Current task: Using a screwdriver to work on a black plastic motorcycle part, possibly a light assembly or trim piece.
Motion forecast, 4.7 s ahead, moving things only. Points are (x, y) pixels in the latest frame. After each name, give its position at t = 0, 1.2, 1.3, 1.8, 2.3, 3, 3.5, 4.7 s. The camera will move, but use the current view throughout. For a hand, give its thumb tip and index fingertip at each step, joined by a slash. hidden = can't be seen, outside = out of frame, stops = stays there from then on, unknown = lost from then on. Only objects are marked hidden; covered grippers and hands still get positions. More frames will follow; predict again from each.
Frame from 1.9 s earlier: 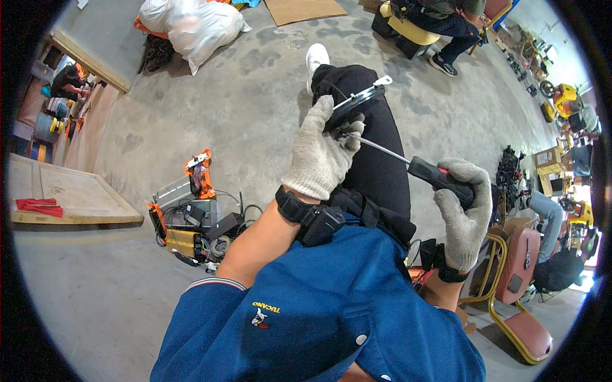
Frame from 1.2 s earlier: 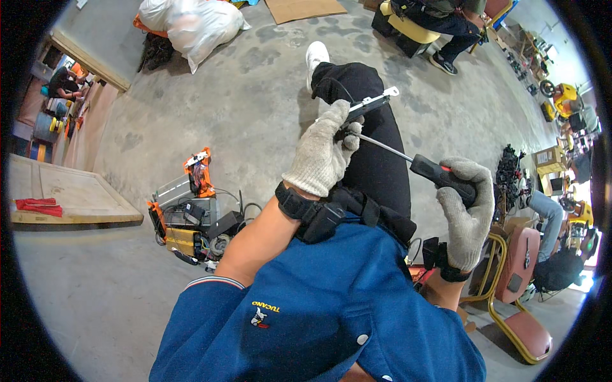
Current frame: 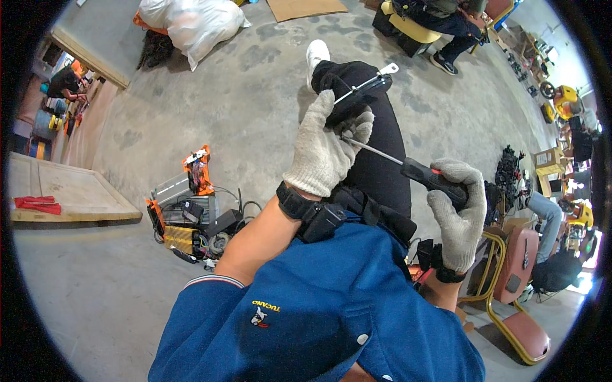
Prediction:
black plastic light assembly with metal bracket: (358, 97) (353, 95) (354, 95) (359, 100) (363, 103) (368, 110) (370, 111) (365, 107)
screwdriver with black and red handle: (413, 169) (426, 174) (425, 169) (421, 159) (419, 160) (418, 164) (418, 165) (429, 159)
left hand: (322, 95)/(347, 95) (314, 96)/(344, 97) (314, 96)/(346, 96) (320, 96)/(354, 96) (320, 96)/(359, 100) (330, 99)/(359, 102) (330, 99)/(366, 110) (326, 97)/(360, 103)
right hand: (430, 195)/(447, 173) (449, 201)/(457, 184) (446, 195)/(456, 177) (443, 181)/(453, 158) (441, 180)/(453, 157) (439, 188)/(453, 162) (440, 190)/(452, 163) (448, 187)/(463, 165)

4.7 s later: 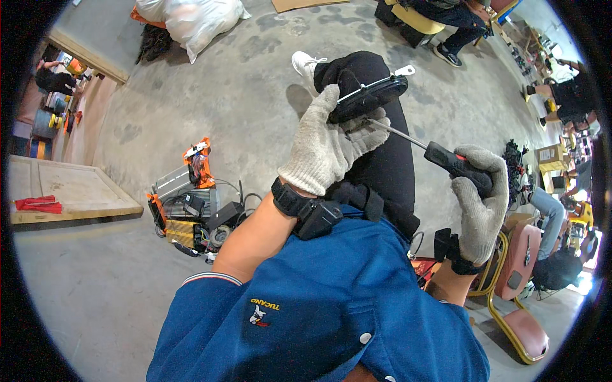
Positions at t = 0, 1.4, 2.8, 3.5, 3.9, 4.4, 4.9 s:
black plastic light assembly with metal bracket: (368, 97) (361, 94) (337, 78) (344, 84) (356, 89) (364, 93) (366, 93)
screwdriver with black and red handle: (435, 153) (428, 138) (405, 169) (421, 170) (425, 161) (423, 153) (423, 153)
left hand: (328, 86)/(364, 93) (327, 87)/(342, 87) (303, 79)/(336, 85) (307, 85)/(344, 93) (317, 86)/(352, 87) (321, 87)/(358, 86) (324, 86)/(364, 89)
right hand: (455, 182)/(470, 159) (444, 172)/(466, 154) (420, 203)/(439, 180) (439, 203)/(456, 181) (447, 185)/(463, 164) (447, 174)/(461, 151) (448, 173)/(460, 147)

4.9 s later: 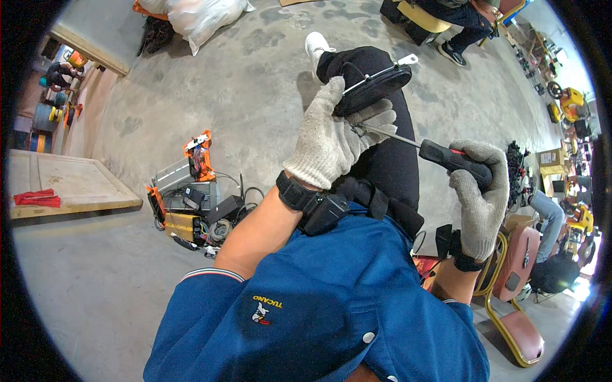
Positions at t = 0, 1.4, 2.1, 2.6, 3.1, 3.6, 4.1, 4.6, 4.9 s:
screwdriver with black and red handle: (429, 151) (438, 151) (445, 150) (445, 152) stops
left hand: (331, 80)/(371, 85) (333, 82)/(368, 89) (332, 84)/(366, 93) (332, 85)/(362, 96) (333, 82)/(360, 94) (335, 82)/(364, 96) (334, 83)/(365, 95) (340, 85)/(369, 99) (339, 85)/(369, 99)
right hand: (455, 173)/(467, 147) (459, 180)/(477, 156) (464, 178)/(485, 157) (464, 180)/(485, 158) (469, 181)/(484, 158) stops

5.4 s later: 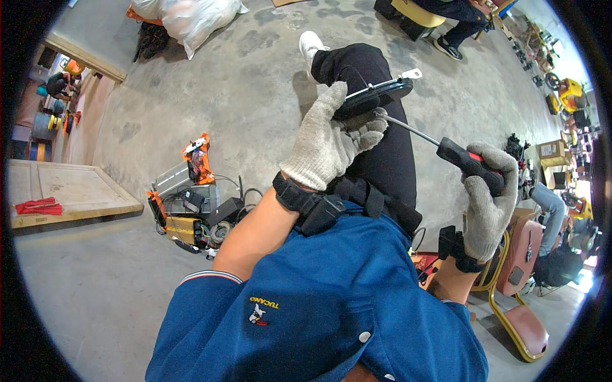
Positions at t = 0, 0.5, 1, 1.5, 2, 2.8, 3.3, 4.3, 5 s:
black plastic light assembly with metal bracket: (374, 97) (369, 94) (371, 95) (371, 96) (372, 97) (377, 102) (369, 94) (354, 86) (358, 86)
screwdriver with black and red handle: (446, 149) (449, 152) (451, 154) (451, 151) (454, 154) (453, 156) (448, 152) (428, 137) (426, 137)
left hand: (337, 81)/(369, 99) (331, 82)/(364, 96) (332, 83)/(364, 96) (331, 81)/(367, 102) (324, 83)/(367, 103) (332, 83)/(372, 106) (328, 80)/(367, 99) (318, 86)/(343, 85) (319, 88)/(340, 84)
right hand: (469, 178)/(486, 156) (471, 181)/(488, 159) (478, 177)/(487, 157) (488, 162)/(490, 152) (491, 166)/(491, 155) (489, 166)/(489, 155) (482, 169)/(485, 156) (454, 169)/(460, 152) (450, 169)/(457, 151)

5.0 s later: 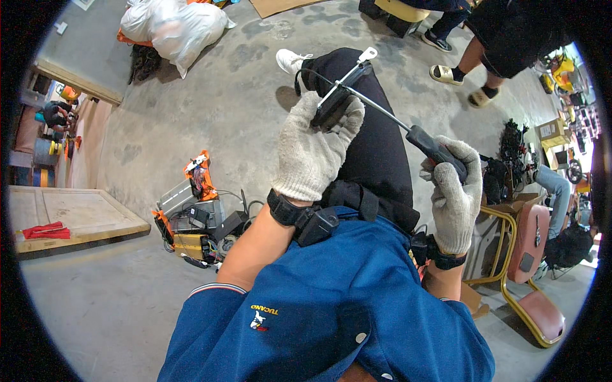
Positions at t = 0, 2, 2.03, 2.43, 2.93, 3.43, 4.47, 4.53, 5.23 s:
black plastic light assembly with metal bracket: (341, 92) (355, 90) (355, 91) (351, 93) (353, 96) (354, 96) (356, 97) (355, 97) (359, 93)
left hand: (303, 98)/(323, 92) (325, 107)/(345, 105) (326, 107)/(346, 105) (325, 106)/(343, 116) (326, 105)/(345, 119) (330, 105)/(346, 122) (328, 105)/(346, 115) (325, 103)/(346, 111) (329, 108)/(352, 108)
right hand: (442, 164)/(447, 145) (443, 162)/(449, 144) (443, 161)/(449, 144) (454, 157)/(459, 137) (443, 167)/(442, 147) (443, 162)/(445, 144) (453, 155)/(449, 144) (453, 154)/(449, 144) (463, 152)/(455, 144)

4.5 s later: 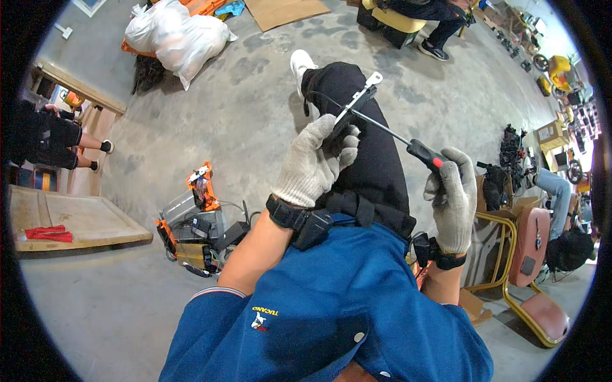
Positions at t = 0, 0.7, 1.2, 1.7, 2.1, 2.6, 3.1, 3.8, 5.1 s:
black plastic light assembly with metal bracket: (351, 110) (355, 106) (332, 98) (328, 97) (329, 97) (328, 98) (328, 98) (319, 100) (320, 101)
screwdriver with black and red handle: (411, 146) (418, 145) (412, 161) (402, 168) (405, 165) (407, 165) (406, 166) (404, 167) (398, 167)
left hand: (322, 116)/(342, 124) (326, 121)/(349, 121) (307, 110)/(337, 106) (302, 109)/(333, 104) (306, 109)/(329, 103) (307, 108)/(328, 105) (305, 112)/(331, 107) (297, 111)/(323, 107) (297, 114)/(321, 109)
right hand: (447, 162)/(443, 152) (456, 159)/(449, 152) (448, 171)/(447, 159) (431, 181)/(437, 164) (434, 180)/(441, 163) (435, 181)/(443, 164) (434, 181)/(443, 162) (432, 184)/(442, 165) (422, 192)/(434, 169)

